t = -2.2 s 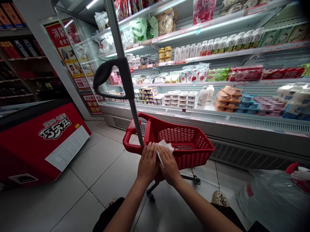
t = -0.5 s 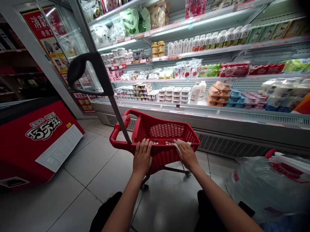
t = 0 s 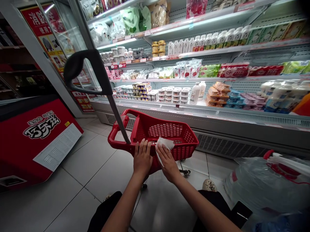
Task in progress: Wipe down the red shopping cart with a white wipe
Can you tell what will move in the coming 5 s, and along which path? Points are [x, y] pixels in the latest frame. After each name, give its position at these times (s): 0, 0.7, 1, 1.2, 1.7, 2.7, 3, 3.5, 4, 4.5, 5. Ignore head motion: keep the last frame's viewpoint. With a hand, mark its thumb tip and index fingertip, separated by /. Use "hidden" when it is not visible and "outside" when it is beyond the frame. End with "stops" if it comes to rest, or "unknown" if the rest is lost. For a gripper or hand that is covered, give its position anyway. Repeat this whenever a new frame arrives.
red shopping cart: [156, 141] [157, 141] [156, 142] [156, 142] [155, 143] [150, 141] [150, 141] [149, 139] [149, 138] [151, 142] [152, 142]
white wipe: [164, 146] [166, 137] [170, 147] [188, 146] [168, 150] [170, 153] [158, 153] [169, 155] [160, 161] [174, 158] [171, 166]
left hand: [149, 154]/[151, 142] [150, 157]/[152, 143] [147, 157]/[151, 144] [148, 157]/[151, 144] [146, 158]/[150, 143] [151, 158]/[154, 143] [151, 160]/[154, 143] [155, 155]/[153, 141] [148, 153]/[145, 142] [150, 156]/[147, 145] [147, 156]/[146, 145]
right hand: [165, 159]/[159, 147] [168, 149]/[165, 136] [176, 155]/[169, 143] [188, 152]/[181, 140] [172, 154]/[164, 143] [171, 156]/[165, 147] [163, 156]/[156, 146] [172, 159]/[165, 147] [169, 171]/[158, 158] [179, 166]/[168, 159] [176, 170]/[165, 164]

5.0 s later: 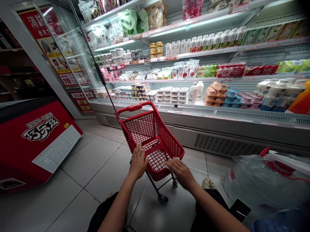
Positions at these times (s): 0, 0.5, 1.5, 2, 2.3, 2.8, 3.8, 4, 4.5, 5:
red shopping cart: [150, 142] [152, 140] [153, 140] [153, 140] [153, 140] [152, 140] [146, 139] [145, 139] [142, 141] [141, 146]
white wipe: [170, 165] [154, 170] [172, 154] [167, 161] [169, 157] [172, 153] [166, 153] [161, 158] [163, 154] [145, 172]
left hand: [146, 156]/[145, 145] [148, 155]/[147, 145] [151, 159]/[152, 148] [149, 159]/[150, 148] [150, 158]/[152, 148] [148, 159]/[152, 149] [143, 160]/[146, 149] [149, 161]/[150, 149] [155, 168]/[156, 156] [129, 168]/[129, 156]
right hand: [174, 168]/[164, 163] [158, 174]/[148, 165] [181, 168]/[172, 158] [176, 167]/[164, 161] [176, 168]/[165, 159] [184, 164]/[172, 157] [170, 164]/[163, 155] [165, 169]/[158, 161] [166, 161]/[160, 158] [149, 181]/[140, 175]

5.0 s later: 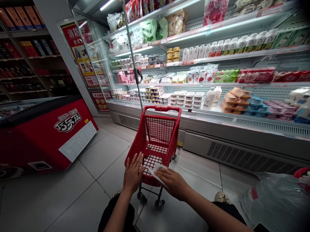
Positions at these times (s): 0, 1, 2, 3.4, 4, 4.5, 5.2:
red shopping cart: [155, 146] [166, 145] [167, 144] stops
white wipe: [158, 171] [171, 151] [174, 150] [191, 140] [173, 148] [153, 162] [173, 152]
left hand: [142, 166]/[143, 154] [159, 168]/[152, 152] [158, 166]/[155, 152] [163, 168]/[159, 153] [148, 168]/[145, 153] [149, 169]/[146, 154] [159, 170]/[161, 155]
right hand: [161, 181]/[153, 174] [174, 161]/[167, 152] [178, 157]/[170, 149] [194, 152]/[188, 142] [176, 159]/[169, 149] [158, 170]/[149, 161] [178, 158]/[171, 149]

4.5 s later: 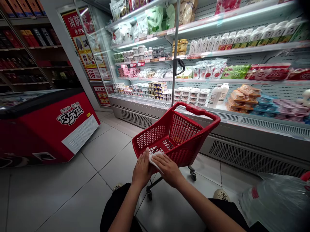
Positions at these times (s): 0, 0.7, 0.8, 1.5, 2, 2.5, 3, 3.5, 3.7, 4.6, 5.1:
red shopping cart: [171, 140] [172, 141] [171, 141] [171, 143] [167, 143] [167, 142] [166, 144] [163, 143] [163, 143] [164, 145] [163, 146]
white wipe: [155, 158] [176, 149] [189, 140] [205, 136] [183, 143] [194, 138] [215, 132] [213, 130] [205, 137] [216, 129] [197, 140]
left hand: [151, 164]/[149, 150] [160, 166]/[163, 151] [158, 164]/[161, 150] [160, 161]/[164, 148] [170, 156]/[174, 143] [180, 156]/[181, 140] [178, 157]/[183, 142] [172, 157]/[177, 143] [180, 156]/[182, 141] [189, 159]/[195, 142] [187, 161]/[193, 145]
right hand: [160, 166]/[151, 157] [181, 155]/[174, 146] [189, 149]/[183, 140] [206, 144]/[199, 135] [188, 151]/[181, 141] [196, 149]/[191, 138] [220, 142]/[213, 131] [221, 141]/[214, 130] [209, 148]/[203, 137] [223, 138]/[217, 128] [200, 150]/[191, 142]

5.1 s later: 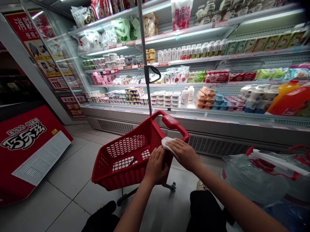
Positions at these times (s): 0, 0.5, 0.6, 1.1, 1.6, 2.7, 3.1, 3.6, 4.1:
red shopping cart: [139, 155] [139, 156] [139, 156] [140, 149] [146, 146] [140, 148] stops
white wipe: [168, 143] [179, 144] [176, 148] [166, 139] [167, 141] [162, 142] [169, 124] [159, 147] [162, 138]
left hand: [164, 164]/[166, 148] [157, 169]/[163, 152] [154, 168]/[160, 153] [159, 164]/[162, 150] [168, 163]/[164, 148] [167, 164]/[166, 150] [164, 167]/[165, 154] [163, 164]/[165, 150] [162, 166]/[165, 156]
right hand: [171, 152]/[163, 146] [185, 150]/[177, 144] [182, 155]/[174, 148] [175, 144]/[166, 139] [176, 147]/[167, 142] [171, 151]/[162, 144] [174, 128]/[169, 124] [169, 158]/[161, 148] [170, 148]/[163, 139]

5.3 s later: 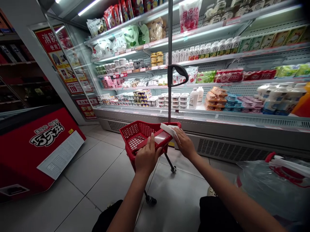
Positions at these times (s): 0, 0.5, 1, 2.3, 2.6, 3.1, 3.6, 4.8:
white wipe: [170, 131] [168, 131] [157, 137] [176, 142] [178, 140] [182, 134] [161, 142] [180, 130]
left hand: [160, 147]/[154, 133] [154, 152]/[152, 137] [146, 154]/[146, 139] [160, 151]/[156, 139] [157, 153]/[154, 141] [157, 152]/[154, 141] [156, 150]/[154, 142] [160, 146]/[157, 137]
right hand: [174, 138]/[170, 128] [173, 139]/[169, 130] [163, 144]/[157, 139] [178, 144]/[174, 143] [187, 145]/[180, 138] [192, 143]/[189, 132] [161, 162]/[156, 149] [174, 136]/[177, 129]

